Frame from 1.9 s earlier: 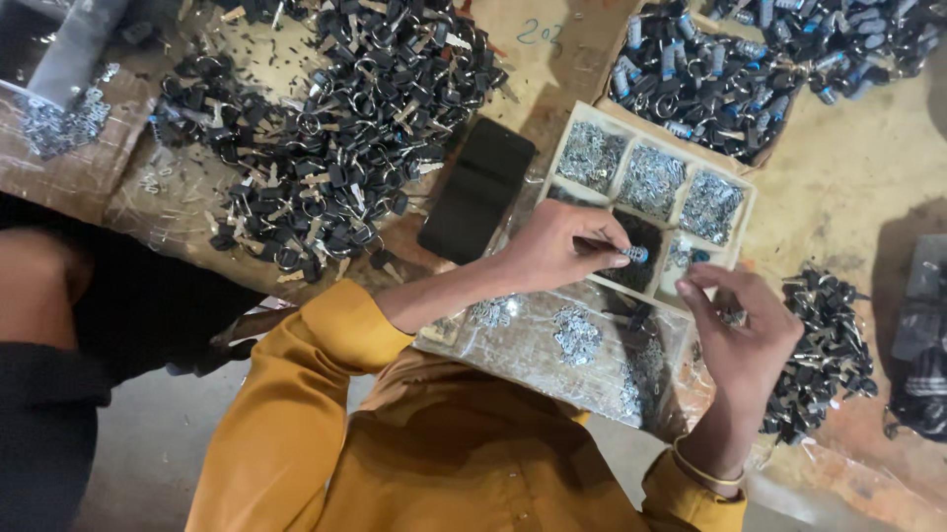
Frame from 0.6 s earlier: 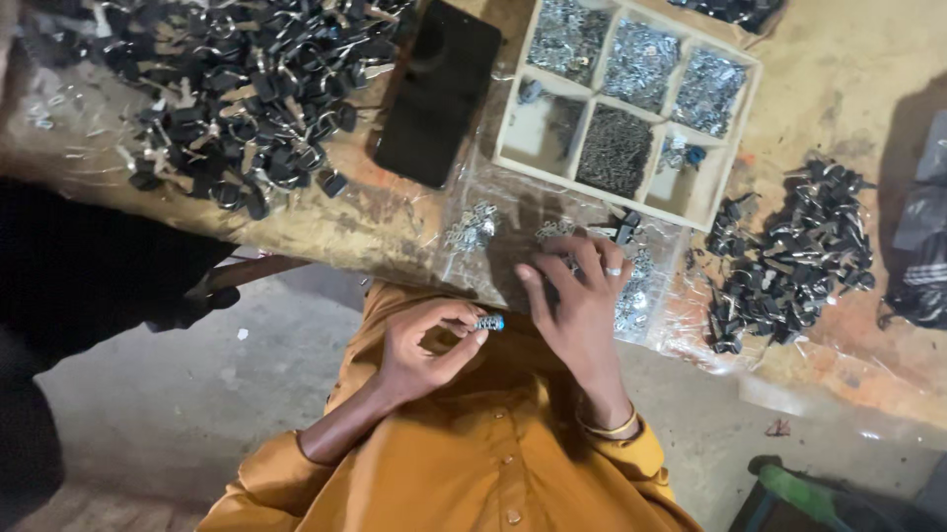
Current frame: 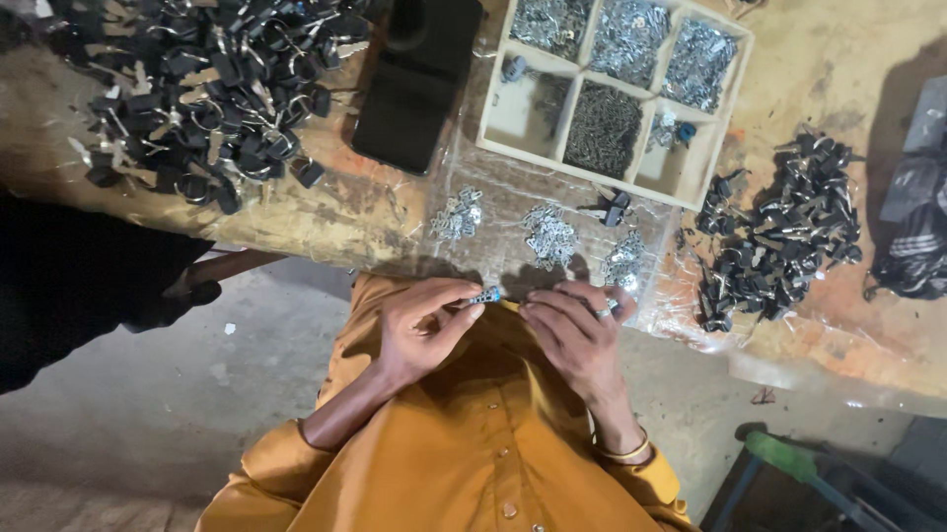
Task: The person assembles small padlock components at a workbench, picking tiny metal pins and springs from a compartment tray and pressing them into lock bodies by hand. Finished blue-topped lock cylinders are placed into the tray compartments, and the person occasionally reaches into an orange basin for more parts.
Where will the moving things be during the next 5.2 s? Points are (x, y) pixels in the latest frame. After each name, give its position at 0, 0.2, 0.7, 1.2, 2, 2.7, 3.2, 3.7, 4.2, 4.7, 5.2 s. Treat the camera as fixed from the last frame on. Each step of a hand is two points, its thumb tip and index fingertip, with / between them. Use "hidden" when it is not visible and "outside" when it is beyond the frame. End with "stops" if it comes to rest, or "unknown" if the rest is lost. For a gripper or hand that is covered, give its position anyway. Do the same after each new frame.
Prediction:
blue-topped lock cylinder: (487, 297) (507, 293) (515, 289) (510, 289) (515, 285) (524, 293) (522, 286) (521, 282) (517, 277) (460, 264) (519, 282)
left hand: (474, 307)/(474, 288) (495, 307)/(497, 286) (503, 303)/(503, 285) (498, 300)/(498, 282) (507, 300)/(505, 277) (516, 310)/(517, 292) (510, 303)/(509, 283) (509, 297)/(509, 276) (501, 294)/(504, 277) (446, 283)/(445, 262) (509, 299)/(508, 279)
right hand: (527, 313)/(534, 307) (549, 298)/(556, 291) (530, 300)/(568, 272) (532, 301)/(544, 275) (542, 294)/(546, 288) (531, 307)/(538, 293) (563, 308)/(585, 282) (536, 300)/(538, 290) (524, 295)/(528, 281) (485, 287)/(495, 256) (547, 285)/(552, 278)

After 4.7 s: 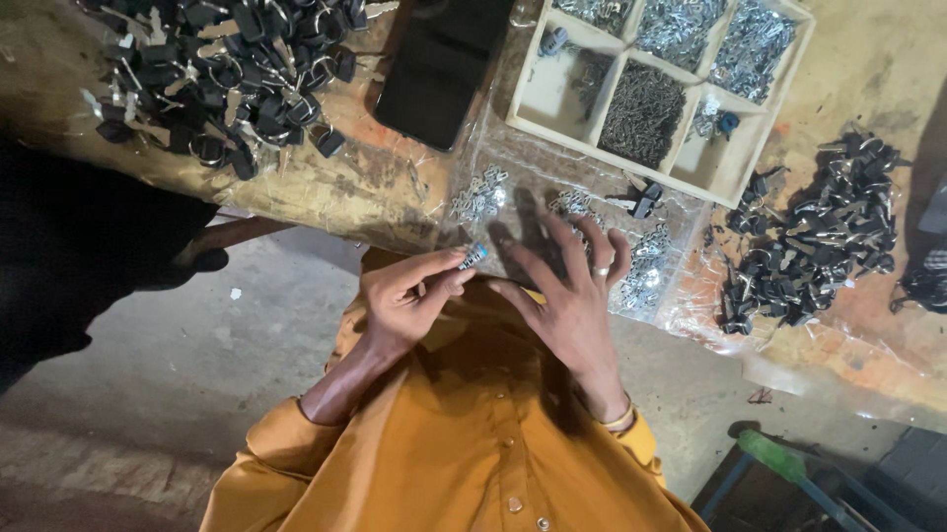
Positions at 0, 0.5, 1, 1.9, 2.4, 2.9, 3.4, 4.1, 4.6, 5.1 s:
blue-topped lock cylinder: (472, 257) (533, 280) (536, 281) (530, 280) stops
left hand: (456, 276)/(457, 254) (521, 296)/(521, 275) (520, 297)/(524, 279) (513, 294)/(518, 273) stops
right hand: (497, 284)/(511, 252) (562, 285)/(569, 279) (540, 296)/(563, 285) (556, 305)/(562, 302) (558, 290)/(566, 286) (521, 315)/(523, 309) (488, 288)/(490, 282) (504, 291)/(501, 275) (518, 335)/(514, 323) (540, 298)/(556, 289)

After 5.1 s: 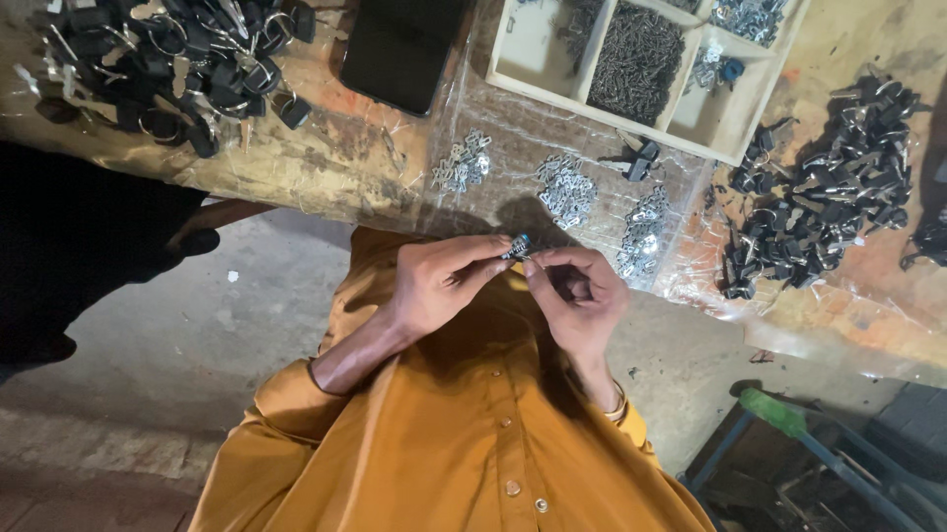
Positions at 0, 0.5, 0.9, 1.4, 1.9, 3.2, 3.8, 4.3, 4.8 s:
blue-topped lock cylinder: (516, 248) (523, 258) (518, 256) (518, 251) (523, 249) (558, 224) (580, 226) (565, 283) outside
black-headed keys on a ring: (639, 160) (639, 160) (639, 160) (639, 160) (639, 160) (688, 229) (630, 221) (590, 286) (845, 24)
left hand: (502, 264)/(503, 242) (507, 273)/(510, 256) (505, 272)/(506, 251) (502, 267)/(504, 246) (511, 268)/(508, 247) (552, 229)/(559, 214) (559, 231)/(506, 227) (554, 285)/(498, 269) (534, 273)/(516, 262)
right hand: (534, 269)/(551, 259) (554, 270)/(561, 257) (590, 265)/(623, 246) (585, 284)/(592, 279) (537, 265)/(544, 257) (699, 212)/(710, 211) (621, 216)/(624, 200) (584, 295)/(586, 284) (824, 36)/outside

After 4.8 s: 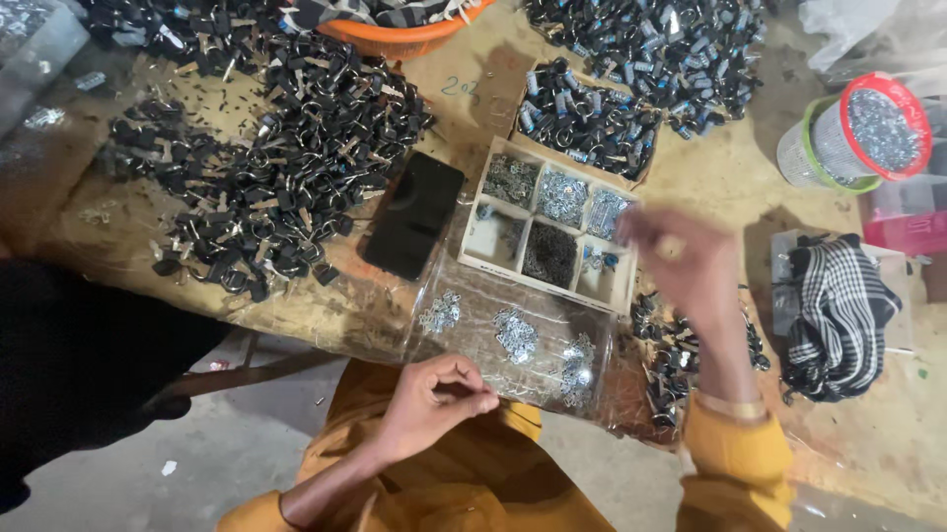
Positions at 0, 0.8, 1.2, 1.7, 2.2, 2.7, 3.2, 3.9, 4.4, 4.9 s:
blue-topped lock cylinder: (484, 213) hidden hidden (547, 252) stops
black-headed keys on a ring: hidden (665, 382) (649, 356) (576, 318) stops
left hand: (490, 401)/(475, 392) (470, 229)/(484, 215) (484, 228)/(483, 217) (543, 261)/(550, 244) (536, 257)/(543, 239) (536, 258)/(543, 238) (536, 260)/(538, 242) stops
right hand: (637, 241)/(626, 218) (662, 372)/(664, 361) (636, 348)/(651, 357) (576, 325)/(585, 310) (553, 269)/(559, 258) (556, 263)/(557, 247) (554, 262)/(554, 246) (556, 256)/(560, 245) stops

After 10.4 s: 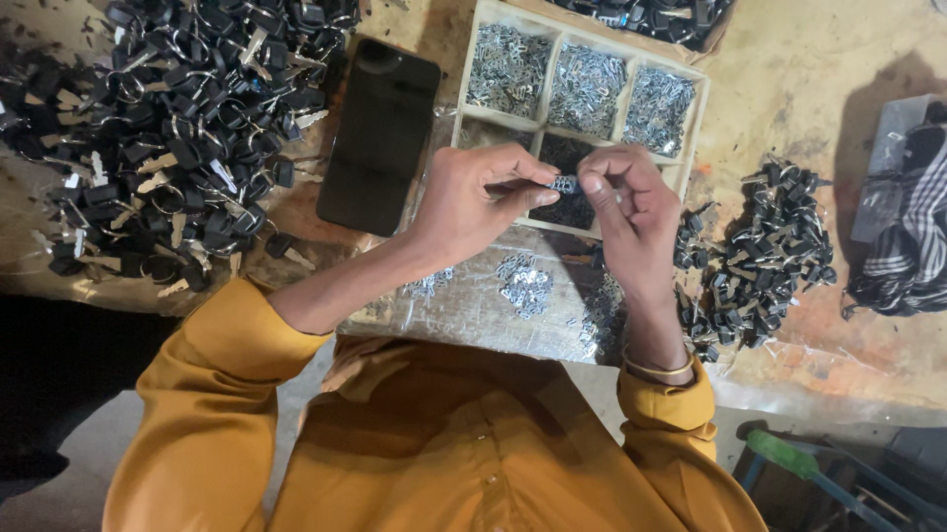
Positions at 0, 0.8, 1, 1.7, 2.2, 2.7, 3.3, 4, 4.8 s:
blue-topped lock cylinder: (564, 185) (561, 186) (558, 186) (558, 189) (560, 186) (565, 177) (504, 291) (493, 348) (500, 348)
left hand: (549, 194)/(549, 177) (551, 196)/(551, 179) (549, 197)/(549, 181) (550, 198)/(550, 182) (543, 194)/(549, 179) (550, 190)/(550, 172) (487, 300)/(481, 287) (484, 362)/(482, 342) (486, 364)/(485, 351)
right hand: (587, 177)/(589, 173) (577, 181)/(577, 174) (574, 183)/(573, 174) (571, 188)/(568, 176) (575, 193)/(561, 171) (627, 247)/(619, 231) (556, 363)/(571, 339) (522, 357)/(527, 350) (510, 358)/(528, 350)

